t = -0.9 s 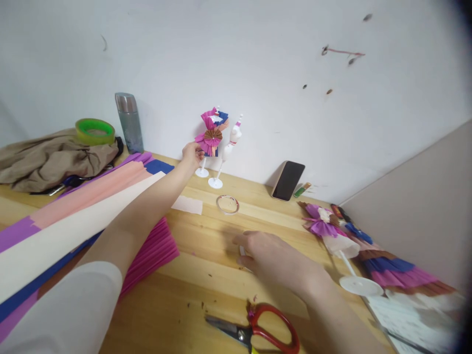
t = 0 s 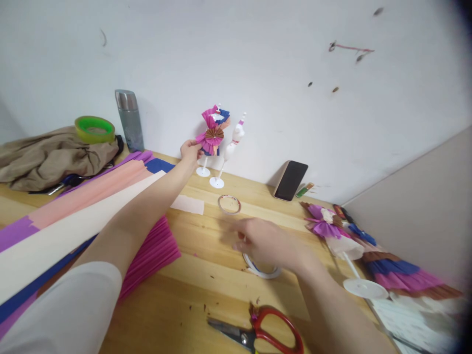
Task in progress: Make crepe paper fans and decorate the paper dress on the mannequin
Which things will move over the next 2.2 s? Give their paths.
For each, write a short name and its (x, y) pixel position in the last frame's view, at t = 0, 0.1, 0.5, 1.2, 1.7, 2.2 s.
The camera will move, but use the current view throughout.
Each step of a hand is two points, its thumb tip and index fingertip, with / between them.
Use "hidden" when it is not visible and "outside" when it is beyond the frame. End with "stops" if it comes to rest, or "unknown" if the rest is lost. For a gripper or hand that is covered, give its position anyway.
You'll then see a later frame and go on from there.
bare white mini mannequin: (229, 151) (229, 151) (222, 151) (212, 321) (199, 334) (197, 339)
left hand: (198, 137)/(197, 139) (197, 138)/(195, 141) (187, 142)/(187, 145) (192, 236)/(177, 252) (177, 304)/(180, 304) (176, 255)/(167, 219)
right hand: (235, 242)/(231, 240) (226, 211)/(226, 208) (209, 162)/(212, 162) (197, 331)/(198, 327) (195, 350)/(187, 343) outside/(181, 316)

